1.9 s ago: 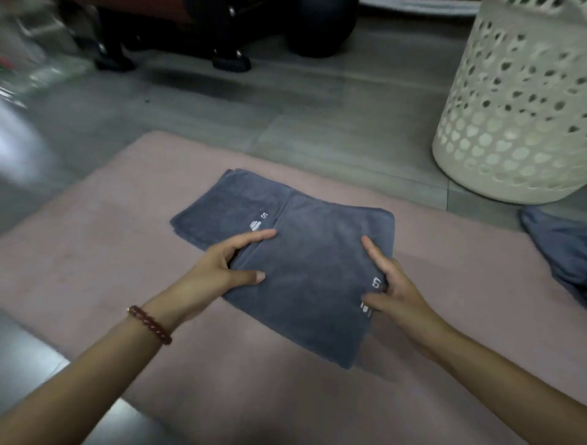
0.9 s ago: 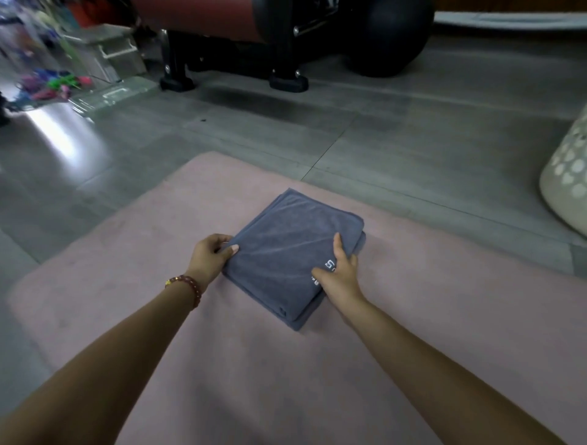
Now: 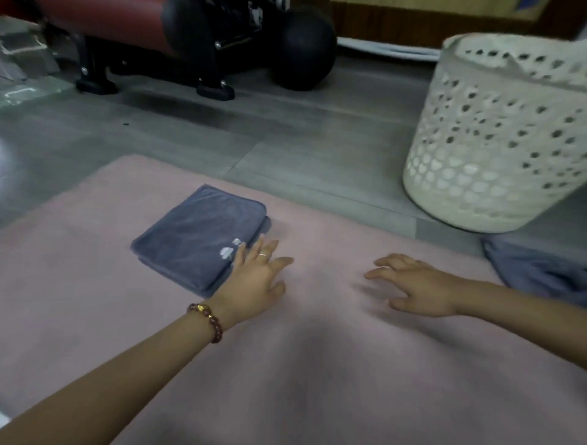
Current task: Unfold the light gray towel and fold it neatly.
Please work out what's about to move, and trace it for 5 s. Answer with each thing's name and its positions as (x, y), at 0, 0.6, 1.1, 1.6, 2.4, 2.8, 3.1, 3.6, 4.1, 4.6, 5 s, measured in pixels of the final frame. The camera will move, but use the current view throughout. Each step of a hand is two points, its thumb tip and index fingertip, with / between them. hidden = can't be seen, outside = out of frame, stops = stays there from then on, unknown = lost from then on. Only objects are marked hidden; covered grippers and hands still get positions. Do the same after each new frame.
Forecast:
light gray towel with white logo: hidden outside outside (472, 405) (493, 433) (529, 438) (473, 411) (437, 362) (465, 384) (493, 419) (465, 404)
left hand: (280, 276)/(286, 250) (547, 407)/(564, 404) outside (424, 272)/(422, 277) (448, 311)/(435, 296) outside/(525, 404) (459, 361)/(450, 344) (379, 295)/(431, 315) (448, 403)/(465, 387) (444, 436)/(446, 379) (379, 285)/(404, 291)
right hand: (375, 295)/(355, 264) outside outside outside (522, 425)/(494, 425) outside/(530, 437) (550, 439)/(572, 404) (538, 316)/(556, 311) outside/(462, 416) outside/(542, 432) outside

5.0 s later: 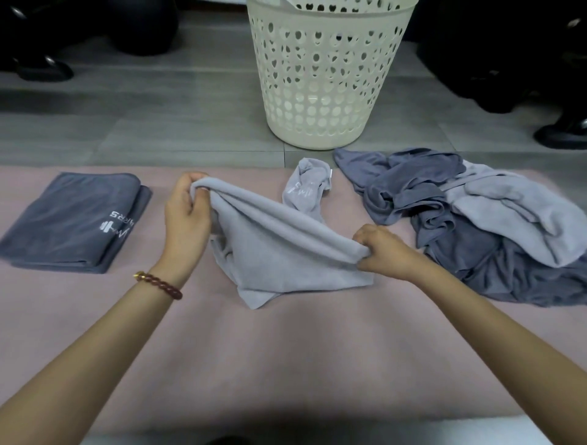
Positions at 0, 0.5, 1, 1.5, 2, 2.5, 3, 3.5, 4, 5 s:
light gray towel with white logo: (284, 248) (285, 248) (284, 254) (286, 200) outside hidden hidden hidden outside (301, 233)
left hand: (202, 189)/(215, 186) (182, 215)/(194, 211) (196, 227)/(201, 233) (161, 107)/(171, 136) outside unknown
right hand: (356, 267)/(357, 258) (377, 231)/(368, 225) (358, 298)/(355, 273) (431, 155)/(428, 147) outside unknown

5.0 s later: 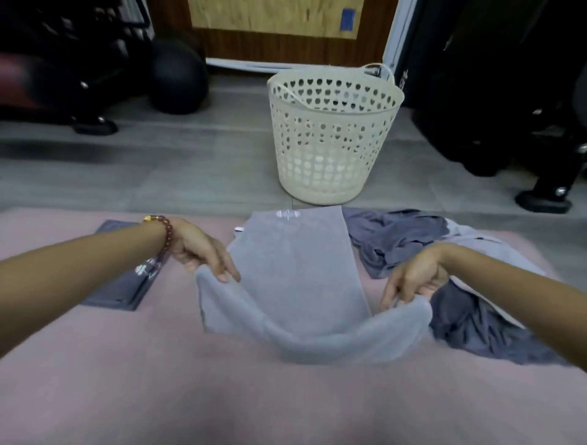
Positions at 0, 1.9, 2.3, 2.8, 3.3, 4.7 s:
light gray towel with white logo: (303, 289) (300, 347) (302, 339) (304, 339) (303, 338) (292, 312)
left hand: (220, 287)/(232, 282) (231, 308)/(237, 308) (250, 277)/(244, 274) (227, 256)/(223, 257) (226, 256)/(225, 246) (233, 242)/(237, 236)
right hand: (407, 309)/(383, 317) (377, 335)/(375, 331) (355, 272)/(351, 257) (390, 259)/(389, 260) (384, 239)/(384, 238) (361, 242)/(363, 244)

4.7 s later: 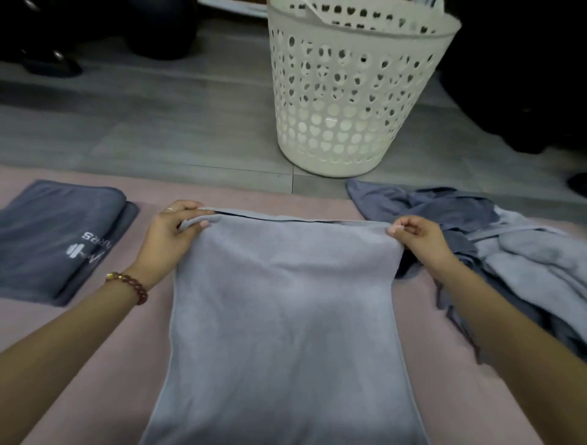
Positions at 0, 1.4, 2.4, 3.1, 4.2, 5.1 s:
light gray towel with white logo: (286, 326) (337, 352) (278, 312) (278, 292) (276, 297) (276, 289)
left hand: (204, 221)/(210, 211) outside (188, 202)/(188, 206) (245, 235)/(252, 220) (261, 261)/(289, 245) (252, 248)/(239, 254)
right hand: (388, 229)/(392, 232) outside (379, 201)/(378, 203) (291, 245)/(287, 224) (336, 295)/(326, 284) (354, 236)/(357, 237)

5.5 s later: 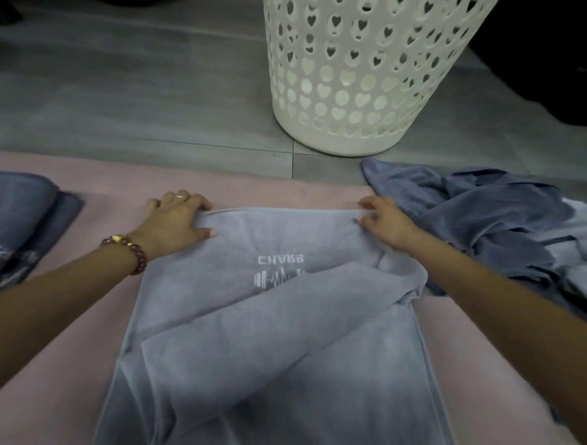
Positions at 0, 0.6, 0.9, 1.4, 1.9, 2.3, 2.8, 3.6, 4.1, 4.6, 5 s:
light gray towel with white logo: (280, 326) (278, 319) (279, 323) (278, 359) (280, 388) (283, 421) outside (278, 321) (278, 320) (279, 310) (279, 317)
left hand: (215, 230)/(208, 210) (203, 204)/(201, 190) (213, 228)/(208, 198) (214, 422)/(239, 350) (168, 414)/(192, 385) outside outside (172, 220)/(166, 231) (177, 210)/(173, 215) (169, 202)/(164, 203) (172, 204)/(165, 194)
right hand: (357, 216)/(361, 202) (331, 206)/(335, 189) (354, 231)/(354, 205) (396, 310)/(386, 271) (418, 304)/(415, 289) outside (578, 371)/(553, 372) (386, 218)/(386, 224) (366, 206)/(369, 209) (376, 207)/(380, 206) (379, 210)/(373, 180)

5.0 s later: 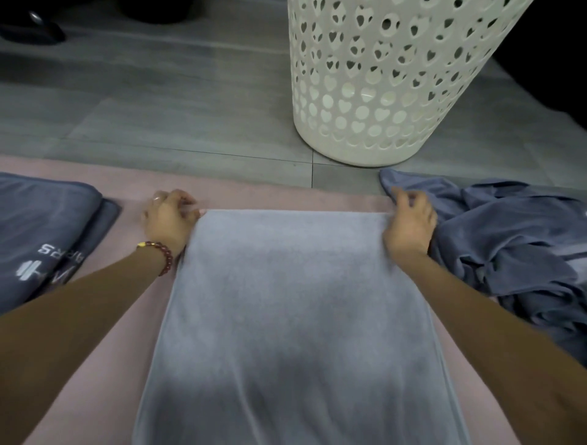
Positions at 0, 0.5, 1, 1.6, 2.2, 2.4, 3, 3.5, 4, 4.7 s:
light gray towel with white logo: (298, 321) (301, 348) (300, 378) (305, 417) (301, 409) (301, 403) (300, 387) (298, 376) (300, 367) (299, 361)
left hand: (201, 211)/(194, 201) (227, 228)/(215, 203) outside/(176, 397) outside outside outside outside (164, 352)/(148, 340) (165, 323)/(173, 293) (234, 257)/(218, 222)
right hand: (397, 220)/(391, 191) (382, 249)/(404, 224) outside/(465, 431) outside outside outside (456, 392)/(437, 366) (420, 312)/(414, 287) (407, 287)/(400, 251) (382, 256)/(409, 235)

